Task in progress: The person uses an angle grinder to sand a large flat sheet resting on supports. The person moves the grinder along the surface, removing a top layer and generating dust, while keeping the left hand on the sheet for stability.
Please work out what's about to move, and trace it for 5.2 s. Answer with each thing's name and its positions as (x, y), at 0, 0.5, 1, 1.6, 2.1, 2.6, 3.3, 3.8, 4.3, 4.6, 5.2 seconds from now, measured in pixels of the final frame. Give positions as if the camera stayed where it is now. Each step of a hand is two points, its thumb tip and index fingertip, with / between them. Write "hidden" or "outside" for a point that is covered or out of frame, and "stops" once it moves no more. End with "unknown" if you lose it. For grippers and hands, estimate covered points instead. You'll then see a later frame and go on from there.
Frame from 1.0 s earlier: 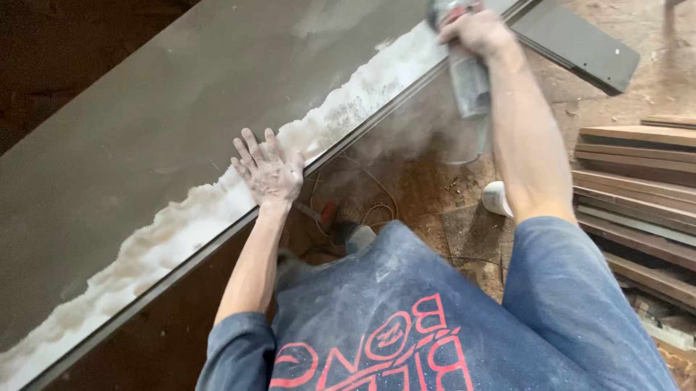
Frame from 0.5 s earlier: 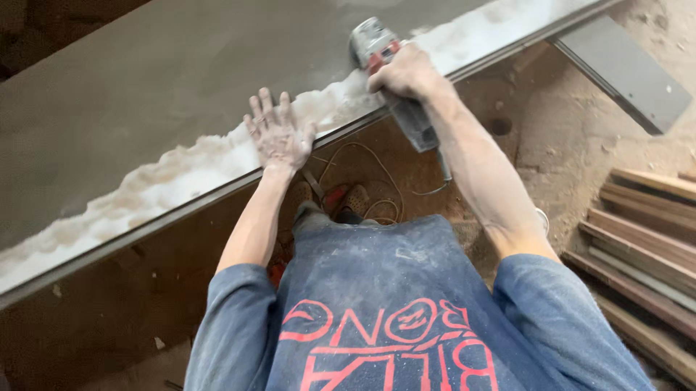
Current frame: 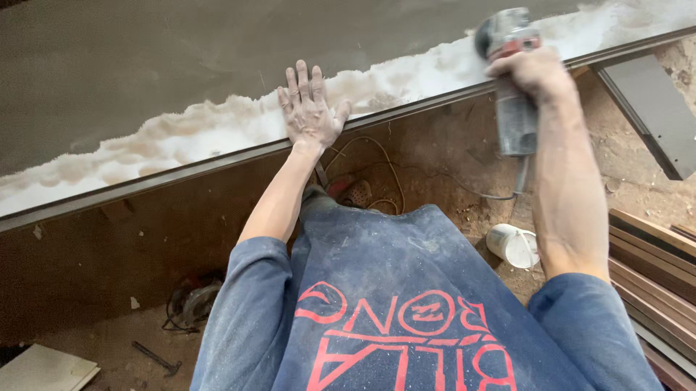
gray and red angle grinder: (514, 81) (404, 92) (404, 74) (377, 82) (392, 84) (573, 69) (411, 123) (423, 117) (368, 142) (437, 129) (278, 132)
left hand: (346, 105)/(312, 67) (343, 103)/(314, 64) (338, 98)/(311, 64) (301, 92)/(278, 70) (303, 99)/(272, 74) (341, 110)/(309, 70) (290, 101)/(261, 76) (271, 111)/(242, 89) (274, 119)/(246, 96) (283, 119)/(253, 95) (196, 127)/(176, 112)
right hand: (483, 74)/(492, 63) (382, 95)/(402, 78) (371, 88)/(387, 66) (351, 98)/(370, 72) (373, 93)/(390, 70) (551, 48)/(564, 43) (386, 130)/(412, 96) (390, 129)/(417, 96) (350, 156)/(377, 123) (411, 129)/(430, 108) (265, 147)/(290, 118)

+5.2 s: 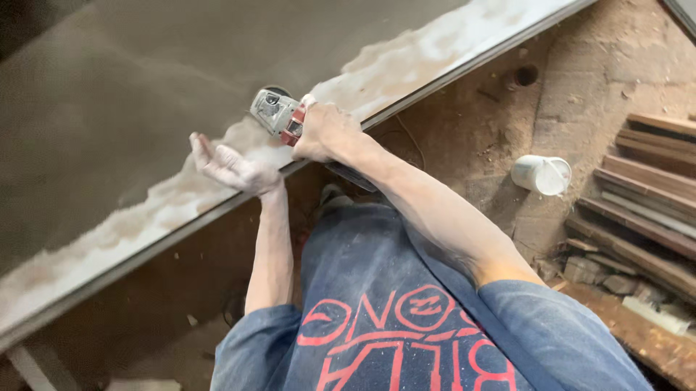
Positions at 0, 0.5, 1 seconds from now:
gray and red angle grinder: (308, 134) (542, 70) outside
left hand: (223, 147)/(198, 136) (379, 74)/(366, 52) (417, 45)/(392, 14)
right hand: (301, 153)/(315, 115) (521, 66)/(540, 47) outside

